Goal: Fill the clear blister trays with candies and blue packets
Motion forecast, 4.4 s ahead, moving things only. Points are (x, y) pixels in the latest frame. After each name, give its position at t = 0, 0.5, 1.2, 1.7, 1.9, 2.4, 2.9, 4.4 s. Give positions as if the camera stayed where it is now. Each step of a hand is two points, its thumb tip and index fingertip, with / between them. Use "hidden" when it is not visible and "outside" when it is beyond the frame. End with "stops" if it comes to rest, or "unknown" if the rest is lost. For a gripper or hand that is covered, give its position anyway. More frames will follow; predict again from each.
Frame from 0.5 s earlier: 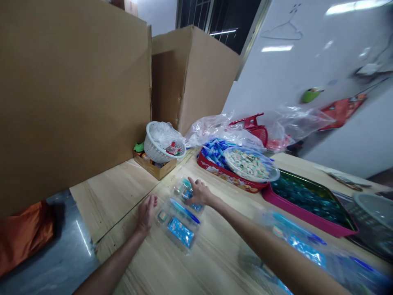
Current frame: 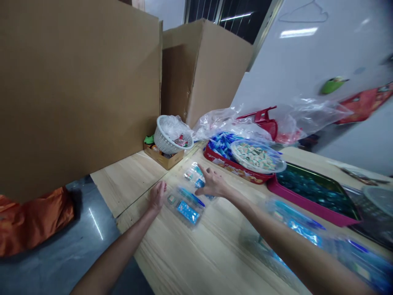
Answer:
clear blister tray with blue packet: (198, 177) (187, 214) outside outside outside outside outside outside
stack of filled blister trays: (362, 264) (362, 264) (362, 264) (362, 264) (362, 264) outside outside outside
left hand: (163, 181)/(168, 186) (174, 192)/(175, 188) (262, 282)/(240, 241) outside outside/(296, 279) outside/(298, 269) outside outside/(345, 282)
right hand: (195, 193)/(198, 165) (183, 228)/(185, 189) outside/(286, 276) (328, 240)/(337, 233) (317, 231)/(319, 226) outside outside outside

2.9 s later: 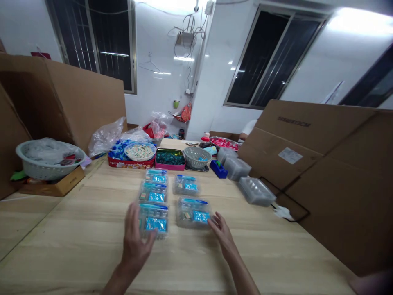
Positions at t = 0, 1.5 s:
stack of filled blister trays: (194, 213) (191, 202)
left hand: (155, 227)/(140, 208) (187, 202)/(176, 195)
right hand: (210, 218)/(214, 211) (200, 199)/(199, 196)

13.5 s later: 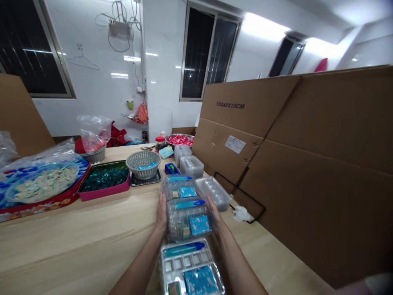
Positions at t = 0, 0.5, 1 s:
clear blister tray with blue packet: (190, 269) (190, 269) (211, 258)
right hand: (206, 189)/(191, 188) (215, 192)/(199, 193) (207, 202)/(204, 197)

